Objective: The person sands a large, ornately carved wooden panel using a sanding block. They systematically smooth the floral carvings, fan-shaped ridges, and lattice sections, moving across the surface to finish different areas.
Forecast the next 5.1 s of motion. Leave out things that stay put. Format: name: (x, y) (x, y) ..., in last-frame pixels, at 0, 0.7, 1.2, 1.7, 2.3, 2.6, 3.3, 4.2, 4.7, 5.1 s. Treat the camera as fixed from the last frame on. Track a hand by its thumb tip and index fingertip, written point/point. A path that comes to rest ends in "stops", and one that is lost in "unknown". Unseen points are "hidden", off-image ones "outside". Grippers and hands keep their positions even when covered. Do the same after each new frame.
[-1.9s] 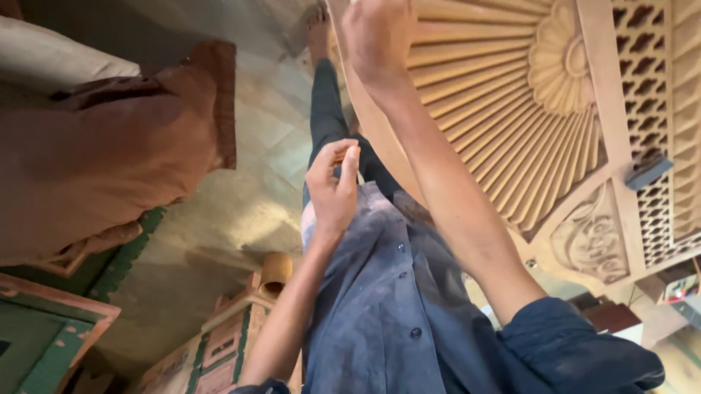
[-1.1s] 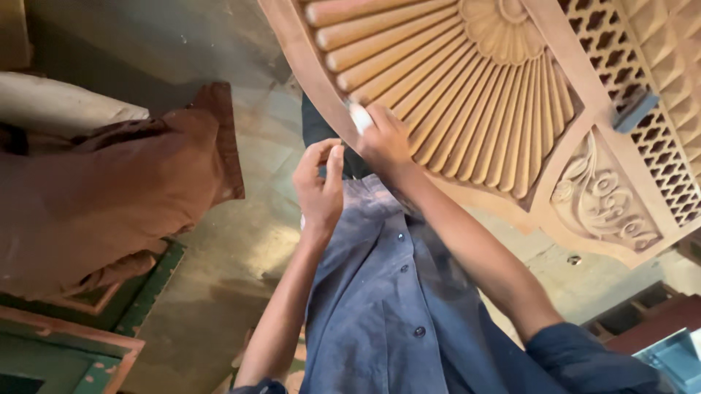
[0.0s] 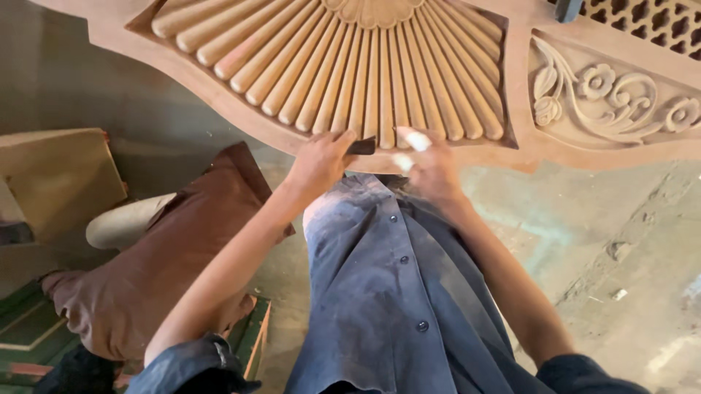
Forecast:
small folded gray sandpaper piece: (360, 146) (363, 142) (362, 143) (408, 142) (451, 131) (464, 127) (464, 128) (402, 148) (359, 141) (292, 129)
left hand: (354, 161)/(351, 143) (346, 155)/(356, 143) (353, 149)/(364, 142) (385, 158)/(397, 147) (426, 148)/(436, 139) (449, 144)/(455, 137) (461, 138)/(468, 131) (392, 157)/(403, 147) (346, 152)/(354, 144) (277, 145)/(287, 126)
right hand: (400, 156)/(405, 138) (395, 154)/(384, 137) (504, 116)/(511, 104) (512, 108)/(520, 95) (522, 108)/(535, 93) (525, 109)/(543, 95) (538, 130)/(561, 117) (527, 137)/(555, 124) (519, 134)/(546, 122) (519, 135)/(544, 123)

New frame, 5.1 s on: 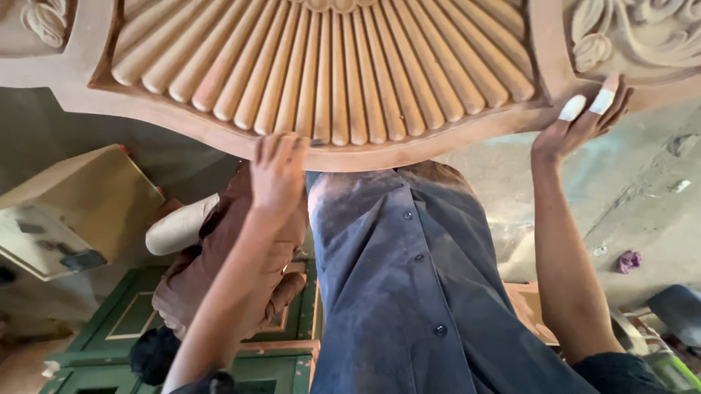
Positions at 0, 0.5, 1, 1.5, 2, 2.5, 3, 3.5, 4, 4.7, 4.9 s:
small folded gray sandpaper piece: (312, 142) (307, 153) (131, 111) (158, 103) (224, 129) (184, 96) (164, 86) (377, 139) (302, 149) (173, 95) (176, 96)
left hand: (300, 162)/(306, 140) (302, 172)/(304, 155) (168, 130)/(171, 118) (142, 108)/(145, 98) (210, 133)/(214, 121) (148, 99)/(146, 87) (128, 99)/(128, 88) (353, 173)/(351, 162) (309, 183)/(285, 163) (225, 100)/(178, 97) (227, 111)/(172, 99)
right hand: (579, 100)/(613, 79) (582, 99)/(614, 80) (597, 100)/(615, 88) (606, 99)/(622, 85) (611, 98)/(635, 87) (609, 93)/(637, 83) (625, 80)/(642, 70) (526, 102)/(545, 79) (314, 135)/(300, 112) (310, 58)/(293, 31) (382, 69)/(371, 34)

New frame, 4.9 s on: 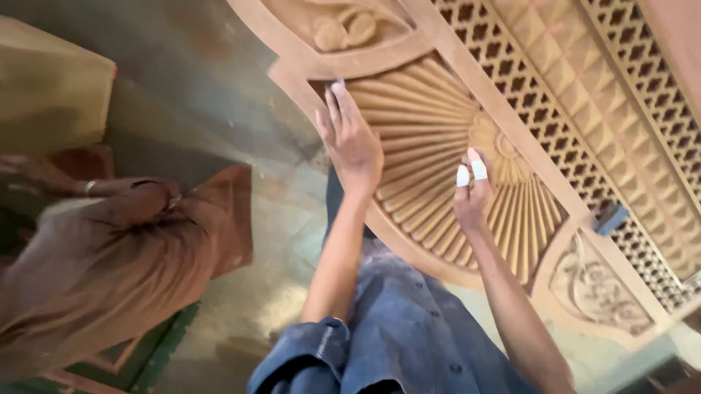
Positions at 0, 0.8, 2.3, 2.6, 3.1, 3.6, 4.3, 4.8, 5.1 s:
small folded gray sandpaper piece: (337, 84) (338, 57) (369, 121) (379, 173) (408, 198) (433, 188) (480, 213) (453, 196) (472, 206)
left hand: (357, 118)/(339, 84) (367, 86)/(344, 55) (403, 148)/(376, 132) (415, 187)/(387, 174) (449, 205)/(415, 198) (462, 207)/(441, 194) (502, 232)/(491, 213) (478, 233)/(468, 213) (541, 277)/(552, 262)
right hand: (458, 161)/(465, 142) (453, 171)/(464, 153) (449, 170)/(458, 148) (456, 177)/(459, 156) (456, 167)/(458, 146) (468, 130)/(456, 120) (517, 153)/(519, 135) (525, 151)/(528, 132) (531, 149)/(533, 132)

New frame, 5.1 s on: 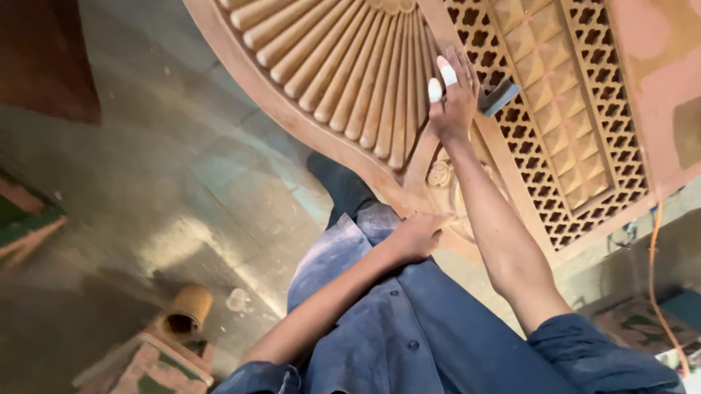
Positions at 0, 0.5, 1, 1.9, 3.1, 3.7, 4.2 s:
small folded gray sandpaper piece: (364, 137) (397, 160) (394, 159) (388, 158) (413, 140) stops
left hand: (433, 229)/(446, 213) (378, 176)/(386, 161) (370, 157)/(375, 151) (391, 165)/(395, 160) (395, 95)/(411, 67) (400, 97)/(416, 68) (403, 102)/(421, 73)
right hand: (436, 77)/(439, 56) (427, 96)/(433, 79) (418, 173)/(428, 165) (386, 172)/(400, 165) (404, 158)/(416, 148) (404, 153)/(416, 141) (408, 151)/(422, 141)

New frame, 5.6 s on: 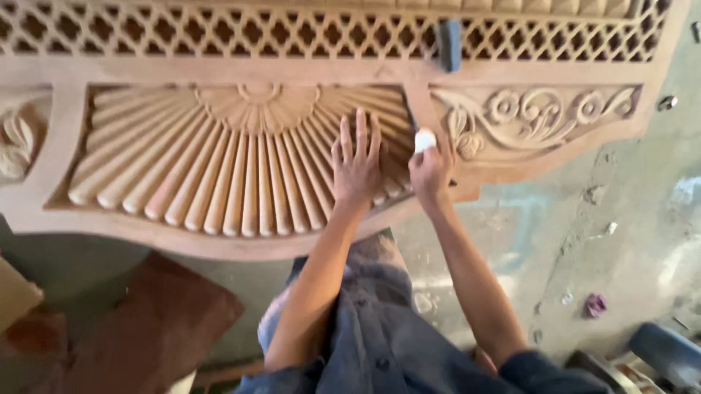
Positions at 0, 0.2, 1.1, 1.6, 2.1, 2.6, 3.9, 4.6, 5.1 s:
small folded gray sandpaper piece: (416, 129) (396, 84) (397, 105) (422, 163) (399, 125) (376, 86) (408, 137) (339, 70) (330, 74)
left hand: (378, 147)/(370, 114) (374, 147)/(367, 114) (376, 144)/(363, 113) (373, 143)/(361, 113) (369, 145)/(357, 115) (370, 145)/(357, 114) (390, 155)/(396, 119) (370, 91)/(384, 80) (368, 89)/(382, 82)
right hand: (417, 145)/(416, 126) (405, 116)/(404, 98) (407, 123)/(402, 105) (428, 174)/(428, 164) (429, 163)/(423, 150) (390, 104)/(380, 88) (396, 138)/(399, 124) (434, 109)/(459, 85) (431, 108)/(462, 83)

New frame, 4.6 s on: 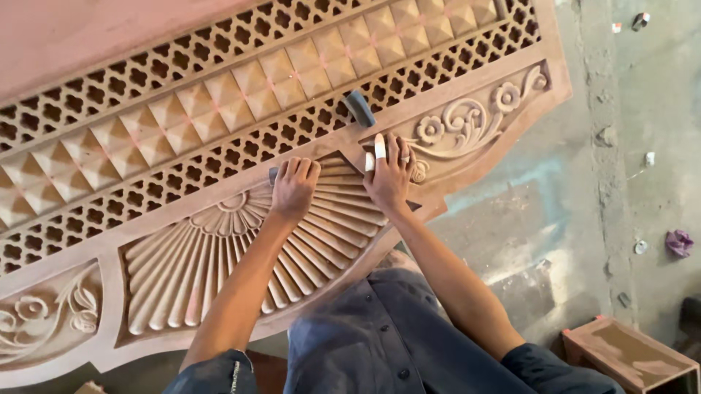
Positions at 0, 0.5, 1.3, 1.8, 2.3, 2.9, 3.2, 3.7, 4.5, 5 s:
small folded gray sandpaper piece: (276, 175) (272, 180) (284, 172) (287, 169) (290, 167) (297, 167) (289, 172) (276, 179) (290, 172) hidden
left hand: (310, 177)/(316, 164) (309, 174)/(317, 165) (325, 164)/(329, 159) (326, 158)/(330, 153) (330, 161)/(336, 155) (319, 160)/(332, 153) (327, 158)/(336, 154) (298, 196)/(304, 172) (320, 172)/(324, 154) (317, 165)/(328, 153)
right hand: (373, 163)/(383, 137) (370, 164)/(383, 134) (367, 161)/(381, 134) (367, 160)/(381, 132) (366, 160)/(380, 132) (367, 163)/(381, 133) (367, 163)/(381, 133) (360, 155)/(379, 133) stops

